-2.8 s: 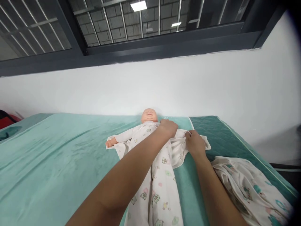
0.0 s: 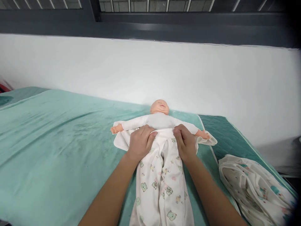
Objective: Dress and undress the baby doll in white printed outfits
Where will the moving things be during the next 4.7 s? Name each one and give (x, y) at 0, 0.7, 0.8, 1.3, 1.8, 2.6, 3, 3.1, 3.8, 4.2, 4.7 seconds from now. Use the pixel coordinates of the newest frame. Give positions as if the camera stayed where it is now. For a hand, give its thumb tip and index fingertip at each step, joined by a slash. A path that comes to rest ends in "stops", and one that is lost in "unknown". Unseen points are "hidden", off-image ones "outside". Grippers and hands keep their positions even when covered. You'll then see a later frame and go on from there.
white baby pants with green animal print: (161, 176) (161, 181) (161, 182) (162, 189) (165, 202) (168, 201) (169, 202) (169, 202) (169, 205) (168, 207) (166, 203)
left hand: (155, 133)/(155, 134) (162, 136)/(157, 134) (162, 136)/(156, 137) (155, 135)/(147, 145) (149, 147)/(151, 144) (150, 146)/(152, 143) (153, 148)/(150, 140) (153, 146)/(150, 143) (152, 145)/(148, 153) (142, 146)/(139, 156) (141, 159)/(143, 152)
right hand: (175, 130)/(173, 134) (170, 133)/(174, 140) (171, 133)/(175, 142) (174, 134)/(182, 145) (186, 143)/(183, 136) (180, 138)/(175, 130) (168, 150)/(171, 136) (166, 151)/(170, 137) (166, 152)/(174, 150) (171, 152)/(180, 151) (173, 155)/(181, 153)

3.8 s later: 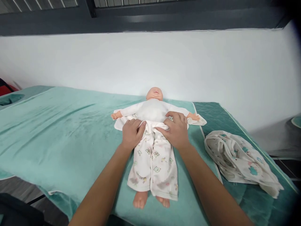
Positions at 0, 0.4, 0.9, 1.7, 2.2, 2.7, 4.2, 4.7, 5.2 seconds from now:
white baby pants with green animal print: (153, 157) (154, 159) (154, 160) (154, 160) (154, 160) (153, 152) (152, 150) (152, 150) (148, 159)
left hand: (144, 122)/(141, 130) (136, 124)/(134, 133) (136, 137)/(138, 131) (137, 135)/(139, 132) (136, 134)/(139, 129) (138, 128)/(142, 121) (136, 138)/(138, 135) (135, 137)/(138, 134) (134, 164)/(136, 157)
right hand: (156, 128)/(163, 127) (161, 129)/(169, 128) (163, 131)/(170, 130) (165, 131)/(174, 136) (170, 142)/(169, 135) (169, 133)/(172, 132) (165, 141)/(168, 143) (159, 158)/(164, 145) (158, 163)/(162, 150)

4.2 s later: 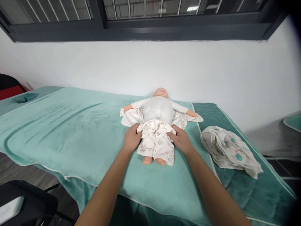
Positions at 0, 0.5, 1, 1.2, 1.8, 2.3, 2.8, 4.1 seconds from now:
white baby pants with green animal print: (156, 141) (157, 140) (156, 144) (156, 144) (153, 157) (144, 166) (110, 150) (126, 151)
left hand: (142, 131)/(144, 129) (141, 130)/(144, 128) (141, 150)/(143, 145) (142, 168)/(145, 140) (138, 170)/(131, 166) (92, 183)/(91, 173) unknown
right hand: (167, 132)/(170, 135) (162, 145)/(166, 136) (161, 149)/(164, 140) (160, 172)/(164, 141) (157, 173)/(161, 163) (164, 193)/(180, 190) unknown

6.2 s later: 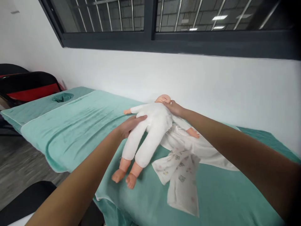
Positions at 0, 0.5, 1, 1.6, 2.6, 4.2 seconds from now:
baby doll with white cloth body: (154, 121) (136, 115) stops
white baby pants with green animal print: (180, 176) (180, 176) (180, 176) (196, 182) outside outside
white baby shirt with green animal print: (195, 144) (195, 144) (195, 144) (212, 148) (261, 204) outside
left hand: (147, 116)/(148, 118) (131, 113)/(132, 118) (116, 114)/(114, 114) (205, 178)/(206, 173) outside/(297, 219) outside/(179, 204)

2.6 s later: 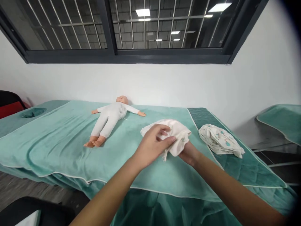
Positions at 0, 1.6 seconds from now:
white baby pants with green animal print: (173, 138) (153, 166)
white baby shirt with green animal print: (165, 131) (155, 168)
left hand: (173, 137)/(169, 127) (151, 173)/(135, 148)

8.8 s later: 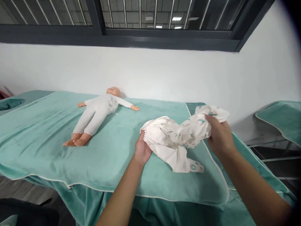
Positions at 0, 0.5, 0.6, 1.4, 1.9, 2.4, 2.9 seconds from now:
white baby pants with teal print: (200, 126) (207, 137) (208, 139) (209, 139) (209, 139) (223, 145) (219, 147)
left hand: (144, 128)/(153, 125) (145, 128)/(153, 125) (145, 128)/(153, 125) (146, 128)/(153, 125) (146, 128)/(153, 125) (146, 128)/(153, 125) (155, 126)/(157, 124)
right hand: (204, 116)/(204, 110) (204, 130)/(207, 127) (202, 131)/(205, 130) (204, 131)/(206, 129) (204, 132)/(207, 129) (218, 135)/(218, 137) (206, 128)/(212, 117)

